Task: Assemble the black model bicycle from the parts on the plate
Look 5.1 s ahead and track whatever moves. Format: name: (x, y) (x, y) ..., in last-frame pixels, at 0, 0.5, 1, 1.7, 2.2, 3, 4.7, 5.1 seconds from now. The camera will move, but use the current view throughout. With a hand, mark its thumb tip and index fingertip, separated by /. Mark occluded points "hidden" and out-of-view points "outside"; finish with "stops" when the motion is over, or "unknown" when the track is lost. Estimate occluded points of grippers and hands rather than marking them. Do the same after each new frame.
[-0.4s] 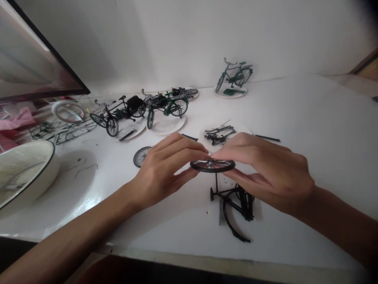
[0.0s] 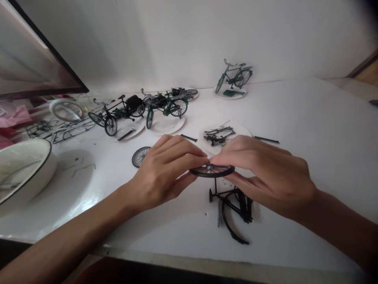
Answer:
black spoked model bicycle wheel: (211, 170) (214, 174) (225, 141) (236, 125) (247, 121) (237, 130) (202, 165) (196, 156)
left hand: (202, 169)/(208, 166) (198, 171)/(206, 172) (173, 161)/(172, 156) (180, 162)/(185, 164) (177, 152)/(178, 154) (167, 143)/(170, 146) (203, 169)/(200, 162) (199, 164)/(202, 159)
right hand: (220, 168)/(211, 169) (222, 169)/(214, 175) (228, 146)/(221, 144) (236, 128)/(232, 121) (247, 124)/(236, 111) (238, 134)/(235, 130) (241, 165)/(251, 166) (234, 195)/(254, 194)

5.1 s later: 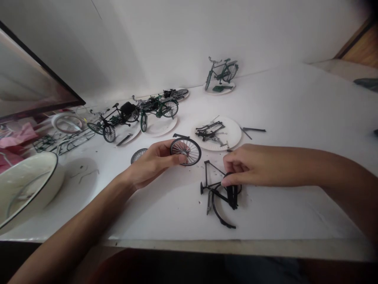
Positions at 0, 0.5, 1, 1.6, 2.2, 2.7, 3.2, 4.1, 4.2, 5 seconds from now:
black spoked model bicycle wheel: (185, 151) (185, 149) (171, 137) (185, 150) (189, 151) (186, 148) stops
black model bicycle frame: (221, 190) (216, 186) (209, 136) (204, 129) (209, 125) (201, 134) (200, 138) (201, 140) (201, 140) (204, 138)
left hand: (188, 158)/(191, 153) (186, 154)/(188, 152) (175, 138)/(176, 139) (191, 153)/(188, 144) (191, 155)/(187, 145) (191, 154)/(184, 146) (190, 153)/(185, 143) (191, 154)/(186, 148) (191, 154)/(186, 150) (191, 156)/(189, 145)
right hand: (222, 182)/(242, 180) (222, 177)/(229, 175) (219, 128)/(229, 136) (214, 123)/(222, 133) (219, 118)/(228, 129) (206, 134)/(215, 142) (200, 142)/(214, 148) (199, 147)/(201, 147) (200, 147)/(200, 148) (200, 148)/(200, 145)

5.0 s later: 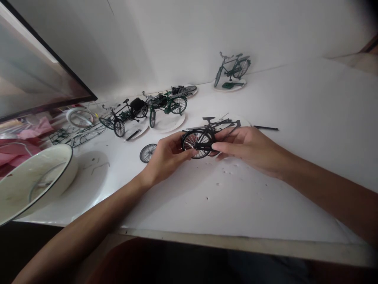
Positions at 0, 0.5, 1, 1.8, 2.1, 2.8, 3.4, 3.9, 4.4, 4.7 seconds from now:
black spoked model bicycle wheel: (197, 144) (198, 147) (203, 167) (206, 178) stops
black model bicycle frame: (214, 135) (213, 133) (219, 123) (212, 131) (208, 135) (213, 146) (207, 148) (207, 149) (208, 151) (208, 152)
left hand: (201, 152)/(198, 142) (201, 152)/(196, 140) (204, 169)/(203, 161) (207, 153)/(204, 151) (205, 150)/(202, 152) (208, 155)/(202, 155) (197, 147)/(194, 146) (195, 149)/(193, 146) (195, 152)/(199, 148) (193, 149)/(201, 149)
right hand: (211, 145)/(209, 142) (211, 142)/(211, 139) (219, 129)/(220, 130) (209, 143)/(210, 139) (219, 130)/(222, 121) (214, 151)/(208, 145) (212, 153)/(208, 146) (210, 158)/(209, 147) (209, 155)/(205, 150) (209, 152)/(203, 152)

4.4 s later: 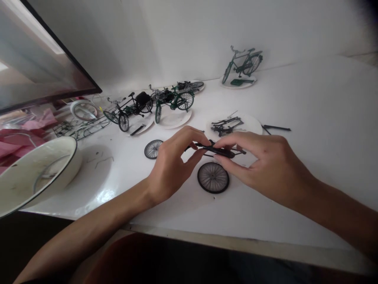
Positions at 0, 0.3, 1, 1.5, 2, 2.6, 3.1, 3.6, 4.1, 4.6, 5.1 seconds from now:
black spoked model bicycle wheel: (213, 177) (213, 177) (213, 177) (213, 177) (213, 177) (213, 177) (213, 177) (213, 177) (221, 174) (214, 154) (215, 151)
black model bicycle frame: (219, 150) (219, 150) (222, 148) (222, 147) (221, 148) (220, 150) (219, 153) (230, 141) (231, 137) (234, 138) (236, 142)
left hand: (205, 150)/(210, 146) (202, 147)/(212, 147) (210, 150)/(213, 152) (209, 149)/(211, 153) (209, 150)/(209, 151) (208, 151)/(214, 146) (210, 152)/(211, 147) (215, 179)/(210, 164) (208, 180)/(222, 173) (201, 151)/(224, 149) (208, 151)/(221, 149)
right hand: (219, 154)/(215, 148) (220, 151)/(213, 150) (220, 150)/(215, 148) (225, 145)/(223, 147) (226, 146)/(226, 151) (224, 149)/(225, 153) (221, 151)/(221, 154) (232, 140)/(233, 144) (235, 136)/(237, 140) (235, 137)/(234, 141) (232, 143)/(229, 147)

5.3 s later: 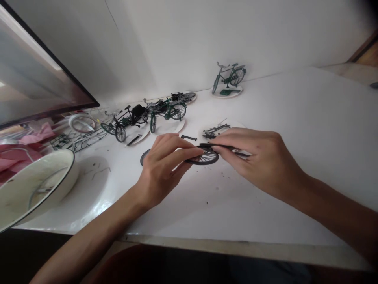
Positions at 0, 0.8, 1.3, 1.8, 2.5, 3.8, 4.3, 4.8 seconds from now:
black spoked model bicycle wheel: (202, 156) (202, 151) (203, 153) (204, 155) (205, 157) (210, 174) (211, 179) (211, 181)
black model bicycle frame: (220, 148) (217, 148) (218, 153) (216, 155) (217, 157) (214, 169) (214, 172) (209, 170)
left hand: (195, 157)/(205, 154) (192, 154)/(199, 154) (193, 154)/(199, 154) (195, 154)/(199, 156) (206, 169)/(200, 147) (200, 173)/(202, 170) (203, 178)/(201, 177) (199, 176)/(199, 181)
right hand: (219, 147)/(211, 149) (220, 152)/(203, 148) (219, 157)/(204, 151) (213, 163)/(201, 151) (214, 159)/(207, 156) (216, 170)/(209, 169) (216, 174)/(208, 177) (217, 174)/(207, 173)

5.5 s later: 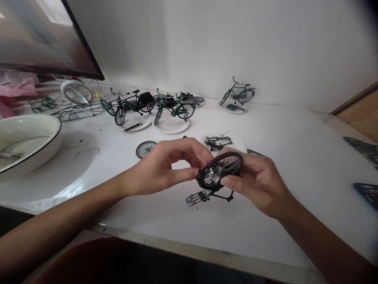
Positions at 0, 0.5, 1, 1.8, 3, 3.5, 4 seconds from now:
black spoked model bicycle wheel: (221, 170) (213, 175) (210, 188) (240, 175) (200, 144) (210, 160) (204, 159)
black model bicycle frame: (214, 189) (211, 188) (222, 188) (232, 170) (219, 135) (240, 159) (233, 155)
left hand: (206, 173)/(211, 164) (205, 172)/(215, 175) (204, 185)/(207, 186) (196, 179)/(211, 175) (203, 151)/(194, 132) (212, 173)/(209, 155) (213, 172)/(208, 154)
right hand: (219, 177)/(216, 174) (210, 182)/(211, 178) (208, 195)/(202, 187) (235, 174)/(229, 164) (223, 157)/(231, 144) (212, 170)/(214, 162) (212, 168)/(210, 165)

